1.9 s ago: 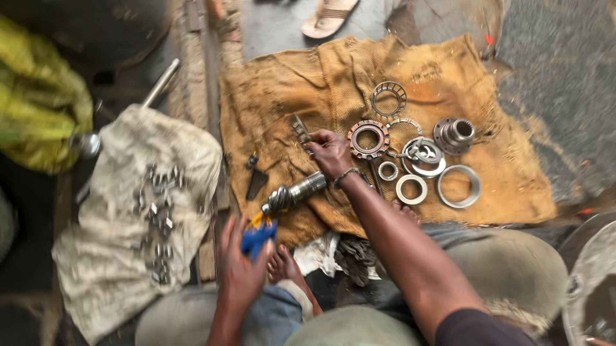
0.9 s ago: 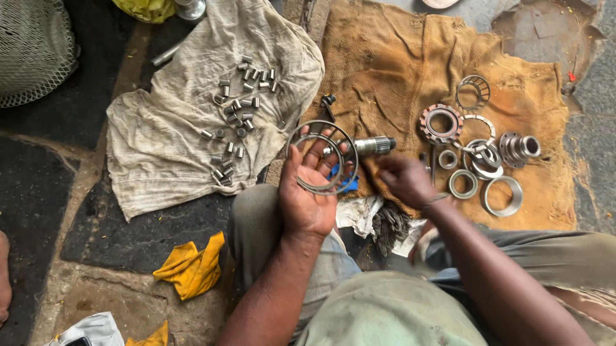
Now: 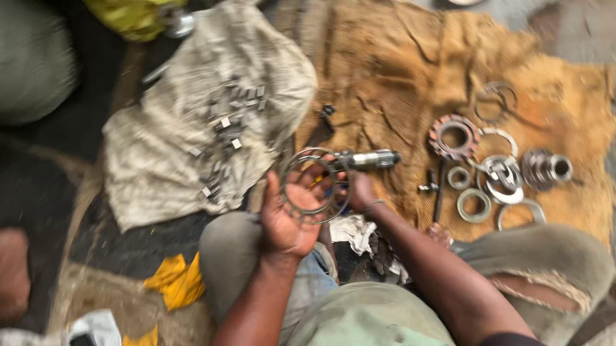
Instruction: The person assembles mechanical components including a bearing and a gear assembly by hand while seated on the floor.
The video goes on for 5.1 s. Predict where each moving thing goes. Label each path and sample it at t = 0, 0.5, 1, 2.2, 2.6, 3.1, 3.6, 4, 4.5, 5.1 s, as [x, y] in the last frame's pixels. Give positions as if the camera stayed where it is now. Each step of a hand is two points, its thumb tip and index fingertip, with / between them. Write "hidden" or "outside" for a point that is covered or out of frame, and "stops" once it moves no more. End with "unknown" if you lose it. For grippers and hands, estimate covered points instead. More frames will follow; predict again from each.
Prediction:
large steel bearing cage: [315, 185] [301, 196] [275, 192] [304, 172] [255, 206] [202, 258] [203, 261] [209, 256] [248, 250] [281, 230]
steel inner bearing race: [501, 174] [501, 174] [501, 174] [500, 170] [387, 159] [284, 169] [260, 193] [260, 200] stops
small blue rag: [345, 187] [391, 184] [394, 188] [377, 188] stops
small steel roller: hidden hidden hidden hidden hidden hidden hidden [245, 158] [271, 219] [298, 202]
left hand: [266, 173]/[314, 154] [257, 195]/[296, 174] [229, 191]/[264, 164] [262, 163]/[303, 143] [203, 219]/[250, 167] [141, 287]/[196, 222] [142, 289]/[196, 221] [159, 282]/[202, 216] [219, 249]/[234, 205] [260, 234]/[270, 205]
right hand: [343, 172]/[335, 175] [398, 164]/[399, 160] [400, 171]/[396, 170] [475, 186]/[485, 185] [399, 158]/[398, 161] [311, 185]/[304, 179] [274, 181]/[270, 175] [241, 160]/[243, 156] [282, 225]/[277, 212] [304, 208]/[307, 192]

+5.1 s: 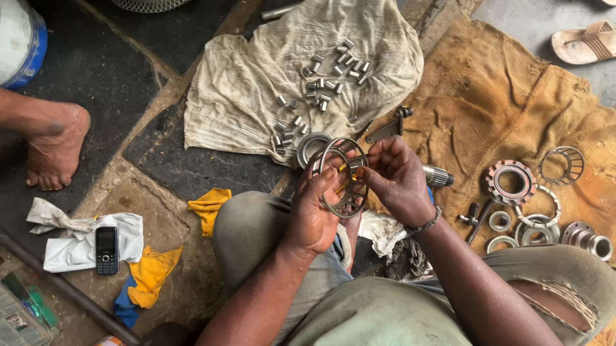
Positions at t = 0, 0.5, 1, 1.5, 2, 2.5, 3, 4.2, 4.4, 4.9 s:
large steel bearing cage: [344, 178] [303, 164] [320, 165] [345, 180] [324, 170] [324, 167] [330, 169] [337, 165] [324, 162] [326, 161]
small steel roller: [356, 163] [315, 151] [331, 150] [357, 160] [331, 152] [333, 148] [341, 151] [350, 151] [341, 150] [341, 149]
small steel roller: hidden [327, 107] [372, 122] [362, 168] [335, 160] [336, 155] [343, 158] [354, 159] [343, 156] [343, 154]
small steel roller: hidden hidden hidden hidden hidden hidden [368, 122] [344, 143] [336, 142] [336, 141]
small steel roller: hidden hidden hidden hidden hidden hidden [359, 76] [359, 76] [359, 76] [375, 94]
left hand: [327, 173]/[338, 153] [279, 160]/[291, 136] [303, 156]/[318, 139] [333, 170]/[347, 150] [304, 161]/[319, 143] [299, 156]/[321, 136] [309, 157]/[330, 136] [330, 176]/[330, 146] [315, 176]/[318, 143] [321, 175]/[319, 141]
right hand: [360, 171]/[369, 157] [324, 115]/[327, 106] [375, 128]/[374, 119] [362, 168]/[372, 151] [376, 130]/[373, 128] [347, 125]/[350, 122] [361, 122]/[356, 110] [383, 112]/[379, 112] [370, 81]/[367, 74] [388, 101]/[382, 88]

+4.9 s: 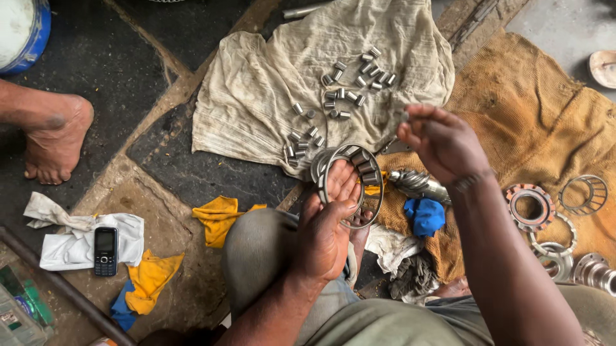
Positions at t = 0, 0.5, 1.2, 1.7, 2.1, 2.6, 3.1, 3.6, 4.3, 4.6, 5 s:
large steel bearing cage: [351, 186] [359, 196] [365, 198] [353, 190] [346, 188] [352, 187] [357, 195] [358, 198] [351, 193] [344, 192] [342, 190]
small steel roller: [368, 176] [375, 195] hidden hidden hidden hidden hidden hidden hidden hidden hidden
small steel roller: [364, 167] [371, 185] hidden hidden hidden hidden hidden hidden hidden hidden hidden
small steel roller: [404, 116] [374, 162] [372, 169] [359, 170] hidden hidden hidden hidden hidden hidden hidden
small steel roller: [391, 79] [391, 79] [391, 79] [391, 79] [394, 80] [402, 179] [383, 202] [374, 201] hidden hidden hidden
small steel roller: hidden hidden hidden hidden hidden hidden hidden hidden [387, 95] [374, 106] [379, 107]
left hand: [347, 203]/[343, 163] [359, 208]/[363, 170] [368, 214]/[374, 174] [351, 205]/[352, 170] [342, 203]/[341, 170] [352, 205]/[348, 169] [358, 215]/[356, 175] [361, 219]/[359, 180] [352, 216]/[350, 170] [341, 211]/[338, 170] [341, 213]/[337, 169]
right hand: [417, 124]/[411, 111] [378, 168]/[376, 153] [369, 181]/[367, 165] [389, 112]/[386, 110] [396, 82]/[394, 73] [412, 185]/[402, 173] [388, 208]/[387, 197] [377, 207]/[384, 198] [385, 175]/[379, 176] [371, 114]/[375, 100] [373, 114]/[381, 105]

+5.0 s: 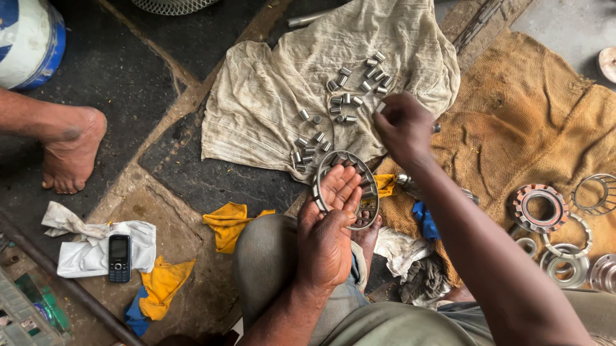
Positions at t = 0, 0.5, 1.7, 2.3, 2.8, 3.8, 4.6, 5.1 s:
large steel bearing cage: [346, 190] [378, 210] [375, 205] [349, 187] [353, 197] [353, 198] [305, 184] [322, 183]
small steel roller: [381, 107] [396, 197] hidden hidden hidden hidden hidden hidden
small steel roller: hidden hidden hidden [359, 98] [382, 205] [370, 206] hidden hidden
left hand: [346, 213]/[341, 170] [375, 225]/[382, 192] [373, 220]/[377, 180] [350, 203]/[342, 167] [356, 214]/[349, 173] [359, 226]/[350, 172] [309, 204]/[293, 158] [320, 208]/[312, 160]
right hand: [377, 114]/[385, 105] [392, 197]/[400, 186] [400, 173]/[390, 163] [347, 118]/[355, 113] [390, 213]/[385, 202] [373, 198]/[377, 183] [368, 161]/[365, 155] [332, 127]/[333, 124]

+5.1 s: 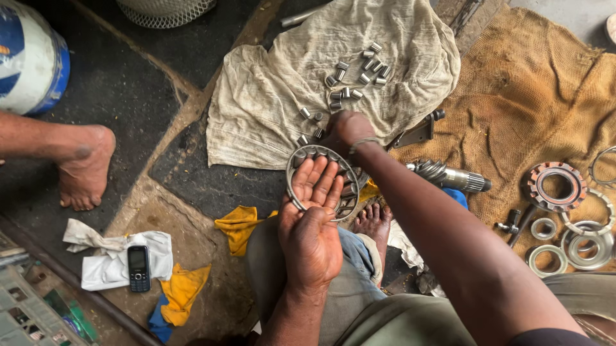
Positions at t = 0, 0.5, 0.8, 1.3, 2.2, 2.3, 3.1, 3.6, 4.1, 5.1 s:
large steel bearing cage: [322, 183] [341, 193] [348, 201] [346, 201] [341, 193] [338, 194] [328, 192] [354, 198] [362, 199] [360, 197]
small steel roller: [322, 133] [366, 211] [368, 228] [365, 226] hidden hidden hidden hidden hidden hidden
small steel roller: hidden hidden hidden hidden hidden hidden [333, 130] [388, 220] [378, 232] hidden
left hand: [322, 208]/[311, 161] [347, 218]/[335, 168] [350, 221]/[341, 175] [348, 219]/[337, 175] [343, 219]/[332, 169] [342, 217]/[329, 170] [335, 211]/[319, 170] [360, 221]/[352, 170] [364, 223]/[361, 172] [363, 225]/[358, 171]
right hand: [332, 129]/[332, 126] [381, 222]/[368, 204] [380, 245]/[364, 222] [378, 235]/[370, 219] [349, 120]/[347, 117] [355, 115]/[350, 112] [324, 136]/[327, 135] [396, 229]/[391, 215] [384, 247]/[379, 223] [387, 239]/[383, 217]

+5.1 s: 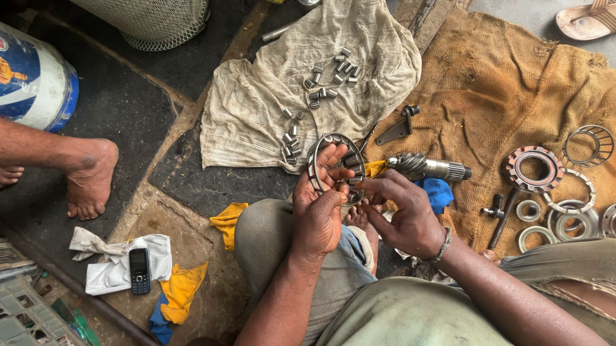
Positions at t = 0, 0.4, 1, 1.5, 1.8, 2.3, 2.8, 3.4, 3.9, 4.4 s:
large steel bearing cage: [337, 170] [332, 168] [323, 167] [330, 171] [340, 176] [343, 179] [350, 181] [372, 163] [412, 136] [407, 144]
steel inner bearing race: [325, 159] [332, 159] [340, 160] [389, 155] [397, 169] [379, 181] [371, 182] [392, 165] [435, 136] [438, 141]
left hand: [341, 194]/[334, 148] [337, 193]/[327, 146] [329, 188]/[318, 148] [337, 192]/[327, 151] [347, 196]/[342, 154] [358, 203]/[352, 162] [364, 209]/[354, 166] [392, 198]/[378, 150] [404, 136]/[409, 120] [389, 129]/[393, 115]
right hand: [365, 207]/[359, 186] [386, 176]/[382, 169] [345, 158]/[345, 149] [380, 159]/[376, 135] [390, 167]/[375, 142] [371, 179]/[361, 145] [360, 175]/[356, 148] [375, 171]/[375, 133] [415, 140]/[415, 105] [413, 148]/[419, 106]

